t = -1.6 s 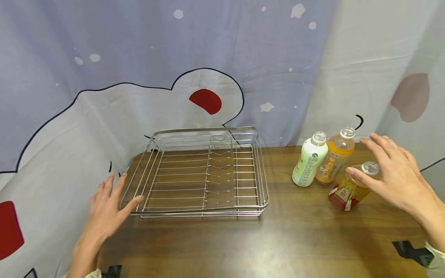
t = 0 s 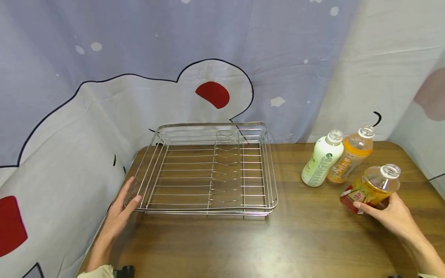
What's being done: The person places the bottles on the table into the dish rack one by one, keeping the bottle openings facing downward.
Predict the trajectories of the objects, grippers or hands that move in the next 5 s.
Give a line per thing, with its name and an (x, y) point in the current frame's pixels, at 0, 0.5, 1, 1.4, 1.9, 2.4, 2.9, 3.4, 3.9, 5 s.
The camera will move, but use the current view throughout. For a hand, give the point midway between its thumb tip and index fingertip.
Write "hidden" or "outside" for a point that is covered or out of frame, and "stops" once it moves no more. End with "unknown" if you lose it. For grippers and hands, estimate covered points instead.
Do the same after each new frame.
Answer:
clear bottle with red and yellow label: (369, 189) (369, 190) (370, 191) (376, 189) (380, 186) (382, 184) (373, 179) (354, 172) (332, 165) (309, 157)
left hand: (136, 185) (136, 186) (136, 186) (136, 186) (135, 186) (135, 186) (135, 186) (135, 186) (135, 187) (122, 181)
right hand: (357, 192) (358, 196) (358, 197) (366, 195) (372, 192) (375, 195) (368, 189) (356, 179) (338, 172) (318, 162)

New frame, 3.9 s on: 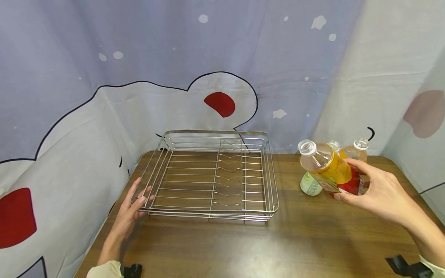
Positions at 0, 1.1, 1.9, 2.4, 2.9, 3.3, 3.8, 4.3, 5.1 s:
clear bottle with red and yellow label: (330, 168) (309, 161) (297, 159) (287, 161) (272, 165) (263, 171) (256, 173) (252, 176) (249, 177)
left hand: (141, 187) (131, 180) (162, 170) (183, 167) (209, 168) (220, 170) (224, 173) (231, 175) (236, 178)
right hand: (335, 178) (317, 168) (307, 165) (300, 165) (287, 167) (280, 171) (273, 172) (271, 172) (267, 173)

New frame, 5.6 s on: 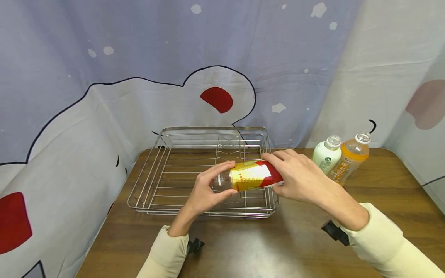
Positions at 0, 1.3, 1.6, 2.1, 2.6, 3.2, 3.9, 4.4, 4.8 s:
clear bottle with red and yellow label: (249, 175) (256, 173) (258, 173) (258, 172) (265, 163) (270, 151) (275, 135) (271, 136) (269, 137)
left hand: (234, 178) (232, 177) (233, 176) (233, 177) (224, 170) (178, 160) (143, 174) (148, 179) (147, 182)
right hand: (265, 170) (277, 170) (278, 169) (278, 169) (285, 161) (289, 150) (291, 132) (282, 131) (278, 133)

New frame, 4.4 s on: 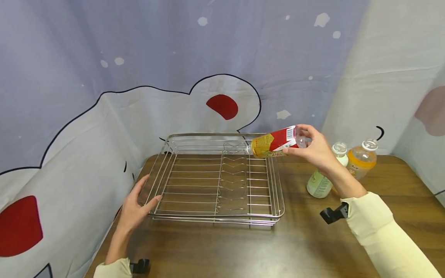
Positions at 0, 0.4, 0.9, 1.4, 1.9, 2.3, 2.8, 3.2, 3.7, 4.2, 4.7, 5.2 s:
clear bottle with red and yellow label: (276, 142) (274, 143) (268, 146) (265, 147) stops
right hand: (287, 137) (283, 138) (274, 140) (270, 139) (270, 139) (272, 138) (276, 134) (283, 127) (327, 114) (378, 118) (388, 140) (378, 151)

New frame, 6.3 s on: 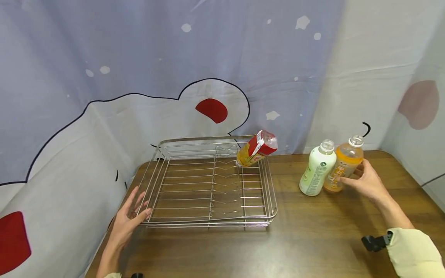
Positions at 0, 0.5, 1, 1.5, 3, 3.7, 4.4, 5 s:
clear bottle with orange label: (344, 164) (343, 164) (343, 164) (344, 164) (383, 144) (371, 141) (343, 146) (311, 154)
right hand: (340, 167) (334, 172) (330, 174) (331, 174) (362, 160) (356, 160) (336, 162) (311, 167)

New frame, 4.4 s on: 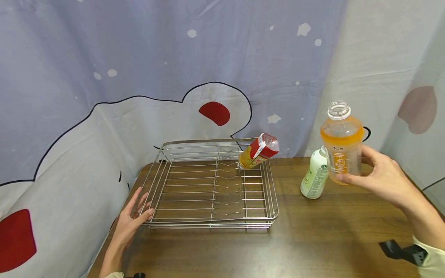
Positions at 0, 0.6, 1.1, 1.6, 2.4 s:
clear bottle with orange label: (343, 145) (312, 153) (291, 159) (283, 161) (275, 164)
left hand: (146, 197) (146, 197) (146, 195) (144, 189) (168, 181)
right hand: (337, 164) (312, 169) (297, 172) (293, 172) (289, 172)

